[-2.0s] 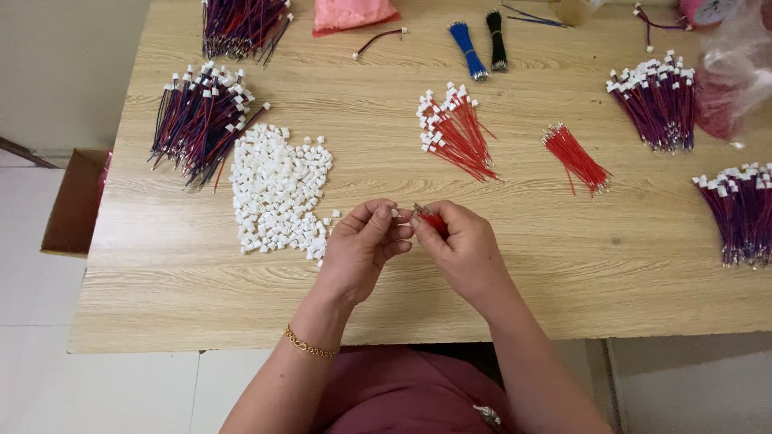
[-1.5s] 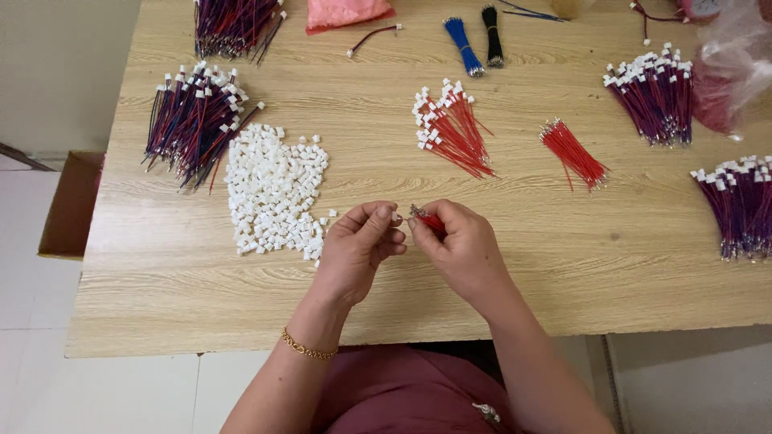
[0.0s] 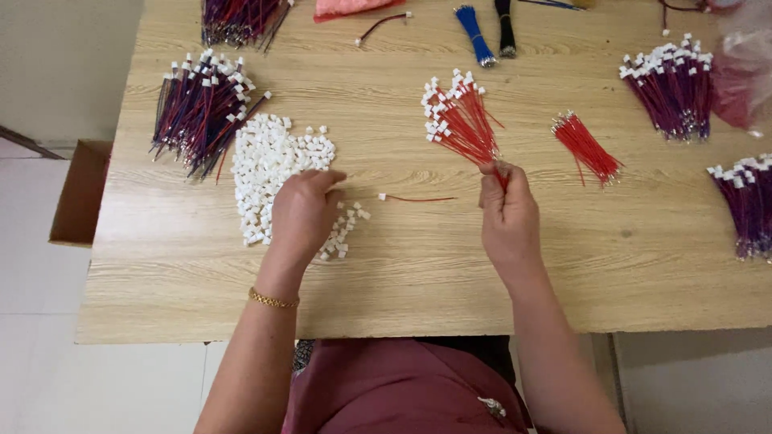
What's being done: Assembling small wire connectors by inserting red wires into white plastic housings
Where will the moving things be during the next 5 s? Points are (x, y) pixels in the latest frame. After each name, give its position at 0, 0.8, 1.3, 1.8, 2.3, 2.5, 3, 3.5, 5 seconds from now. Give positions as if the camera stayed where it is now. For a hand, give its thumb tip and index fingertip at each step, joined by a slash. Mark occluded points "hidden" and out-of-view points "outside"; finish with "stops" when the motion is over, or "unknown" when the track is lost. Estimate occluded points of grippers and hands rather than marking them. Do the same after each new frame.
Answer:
bunch of red wires: (498, 176) (440, 209) (446, 200) (444, 201) (449, 189) (449, 180) (444, 171) (436, 171) (466, 149)
white plastic housing: hidden (395, 194) (410, 195) (391, 181) (399, 180) (400, 172) (406, 168) (409, 171) (405, 181)
left hand: (339, 193)/(344, 178) (389, 202)/(395, 190) (405, 200)/(406, 192) (388, 179)/(393, 169) (382, 173)/(398, 166) (386, 173)/(397, 159) (396, 167)/(402, 156) (401, 169)/(405, 161) (346, 130)/(339, 122)
right hand: (491, 174)/(485, 173) (414, 209)/(417, 205) (419, 199)/(421, 201) (415, 202)/(419, 199) (422, 190)/(423, 184) (426, 182)/(426, 179) (425, 170)/(431, 167) (421, 171)/(425, 166) (447, 156)/(444, 165)

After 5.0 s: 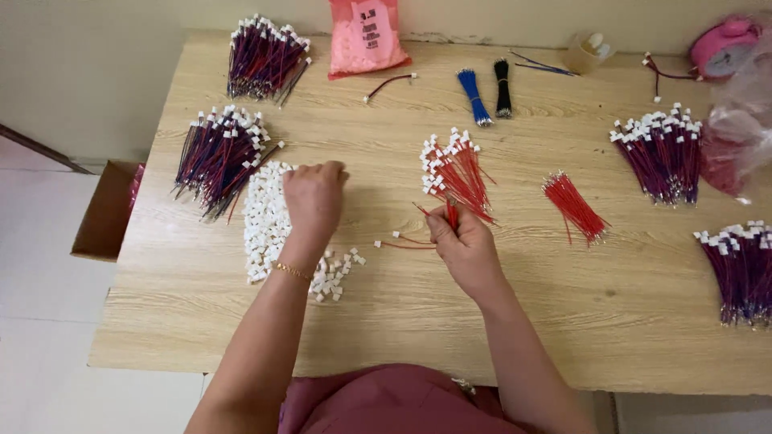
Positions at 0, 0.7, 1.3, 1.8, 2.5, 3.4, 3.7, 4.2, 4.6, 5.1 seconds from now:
bunch of red wires: (451, 213) (442, 229) (444, 235) (443, 235) (435, 236) (487, 205) (452, 224) (440, 230) stops
white plastic housing: hidden (406, 221) (401, 225) (402, 228) (403, 229) (389, 229) stops
left hand: (346, 180)/(341, 173) (403, 219)/(409, 217) (397, 229)/(402, 212) (396, 228)/(404, 218) (398, 228)/(405, 219) (354, 205)/(356, 191) (337, 194)/(339, 194) (413, 222)/(416, 216) (403, 224)/(412, 219) (395, 215)/(408, 214)
right hand: (433, 219)/(430, 226) (421, 229)/(426, 228) (422, 234)/(426, 234) (425, 236)/(427, 235) (417, 234)/(424, 233) (475, 203)/(471, 207) (428, 221)/(430, 223) (420, 230)/(422, 230) stops

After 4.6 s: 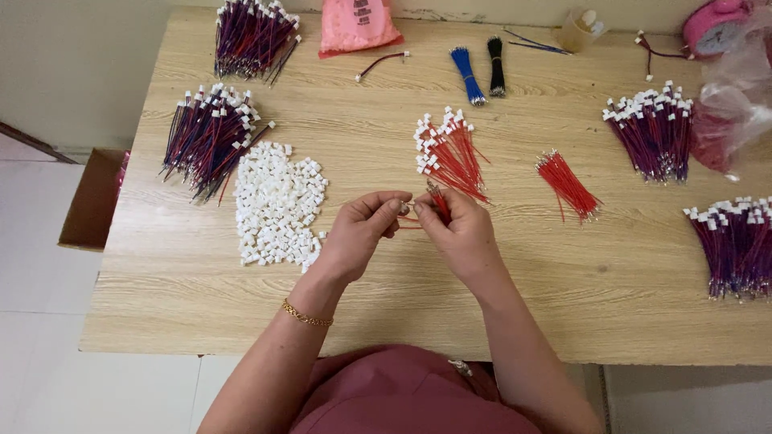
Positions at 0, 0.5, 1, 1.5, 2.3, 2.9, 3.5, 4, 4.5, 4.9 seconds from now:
bunch of red wires: (440, 205) (435, 207) (434, 211) (427, 214) (427, 215) (424, 208) (439, 202) (431, 209) (425, 211) (428, 215)
white plastic housing: (404, 207) (400, 200) (401, 202) (398, 203) (400, 205) (402, 210) (385, 224) stops
left hand: (399, 201)/(407, 197) (391, 192)/(403, 192) (391, 195)/(401, 194) (391, 194)/(398, 194) (393, 206)/(396, 198) (398, 213)/(401, 205) (358, 239)/(352, 224) (349, 236)/(349, 234) (353, 217)/(357, 210) (395, 212)/(397, 203)
right hand: (416, 206)/(418, 205) (416, 208)/(420, 210) (420, 209)/(424, 207) (413, 213)/(421, 208) (410, 212)/(417, 209) (420, 210)/(418, 210) (423, 199)/(426, 204) (411, 209)/(412, 209) (407, 214)/(406, 218) (409, 216)/(408, 220)

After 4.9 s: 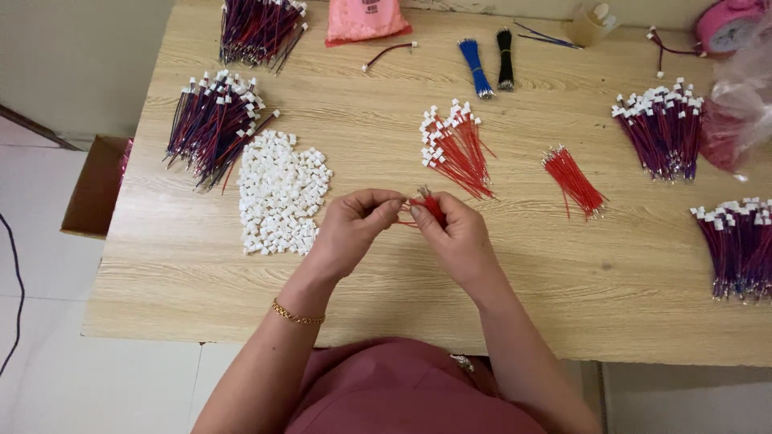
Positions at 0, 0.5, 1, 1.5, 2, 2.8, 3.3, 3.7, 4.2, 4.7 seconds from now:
bunch of red wires: (433, 207) (442, 206) (437, 209) (425, 211) (459, 184) (430, 210) (442, 202) (446, 205) (446, 207) (439, 211)
left hand: (399, 204)/(402, 195) (391, 194)/(405, 188) (393, 194)/(406, 191) (398, 200)/(406, 196) (364, 206)/(366, 190) (401, 211)/(401, 198) (404, 205)/(406, 201) (409, 211)/(403, 195) (391, 193)/(400, 182) (395, 197)/(404, 189)
right hand: (414, 208)/(413, 212) (423, 207)/(423, 212) (421, 208)/(423, 213) (413, 210)/(417, 210) (448, 188)/(447, 177) (409, 213)/(413, 210) (421, 199)/(414, 213) (421, 207)/(421, 209) stops

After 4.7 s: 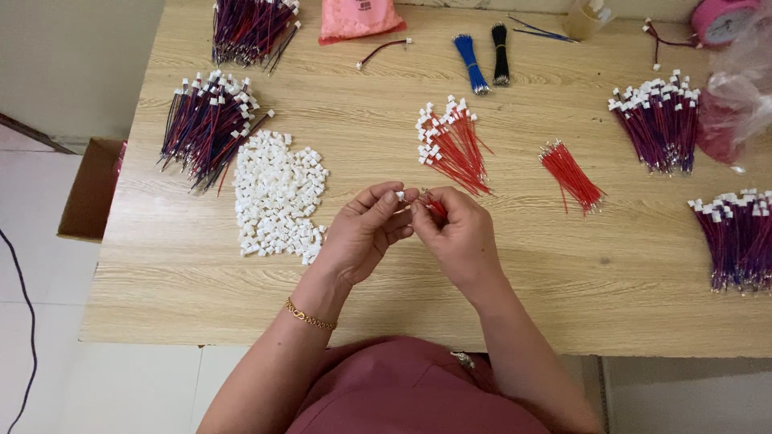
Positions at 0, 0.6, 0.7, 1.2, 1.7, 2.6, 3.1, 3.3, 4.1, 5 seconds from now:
bunch of red wires: (435, 209) (426, 214) (427, 214) (424, 208) (469, 182) (432, 210) (429, 215) (427, 216) (475, 175) (425, 209)
left hand: (391, 195)/(401, 187) (396, 201)/(400, 195) (397, 201)/(401, 194) (401, 202)/(403, 195) (345, 211)/(346, 194) (391, 209)/(388, 197) (394, 210)/(398, 199) (399, 212)/(401, 199) (351, 215)/(355, 201) (349, 224)/(355, 217)
right hand: (416, 206)/(420, 207) (411, 214)/(419, 209) (413, 212)/(421, 208) (411, 208)/(418, 205) (459, 184)/(454, 167) (409, 213)/(409, 209) (415, 214)/(419, 210) (417, 216)/(419, 214) (467, 181)/(460, 179) (411, 213)/(404, 205)

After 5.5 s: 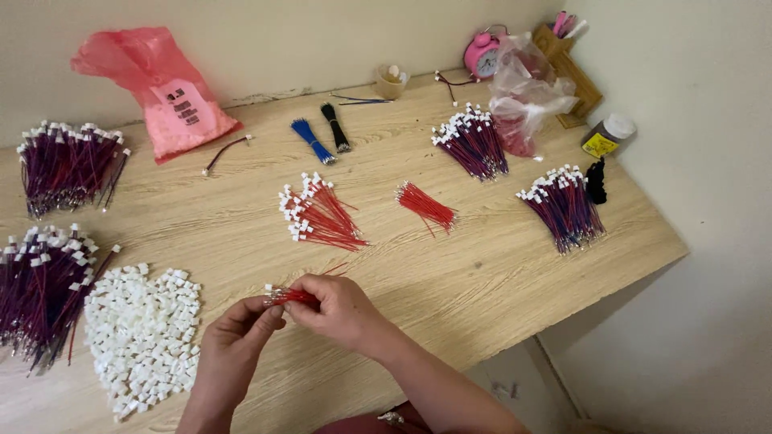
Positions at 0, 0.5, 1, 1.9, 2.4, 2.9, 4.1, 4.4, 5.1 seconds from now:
bunch of red wires: (297, 297) (305, 297) (316, 322) (319, 334) (329, 309) (313, 318) (302, 328) (298, 323) (307, 306)
white plastic housing: (270, 303) (285, 309) (287, 328) (288, 337) (282, 318) (274, 328) (279, 330) (275, 328) (255, 341)
left hand: (280, 312)/(282, 301) (286, 314)/(286, 302) (293, 335)/(293, 310) (282, 345)/(285, 324) (281, 319)/(285, 303) (278, 330)/(279, 308) (277, 328)/(282, 313) (272, 325)/(279, 312) (227, 356)/(217, 350)
right hand: (290, 308)/(290, 306) (291, 310)/(295, 309) (301, 338)/(295, 328) (297, 347)/(297, 340) (309, 323)/(308, 318) (293, 325)/(288, 324) (291, 333)/(291, 324) (284, 329)/(287, 321) (300, 311)/(300, 311)

